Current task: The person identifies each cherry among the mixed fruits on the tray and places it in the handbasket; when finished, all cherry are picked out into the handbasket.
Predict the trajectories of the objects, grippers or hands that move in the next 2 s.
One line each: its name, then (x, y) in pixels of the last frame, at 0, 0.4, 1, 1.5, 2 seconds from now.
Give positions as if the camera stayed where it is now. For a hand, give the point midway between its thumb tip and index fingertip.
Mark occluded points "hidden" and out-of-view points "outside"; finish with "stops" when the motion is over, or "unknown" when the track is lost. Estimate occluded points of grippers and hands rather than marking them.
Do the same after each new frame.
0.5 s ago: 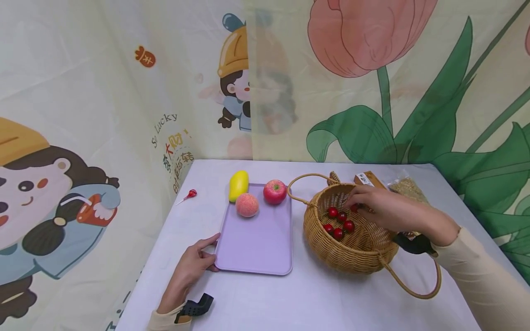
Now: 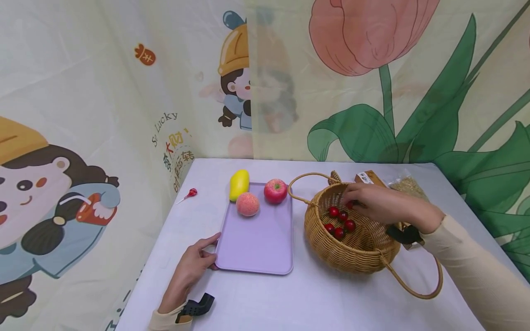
small red cherry: (350, 204) (345, 202) (336, 204) (329, 207) (325, 216)
right hand: (346, 209) (341, 209) (331, 211) (324, 214) (322, 218)

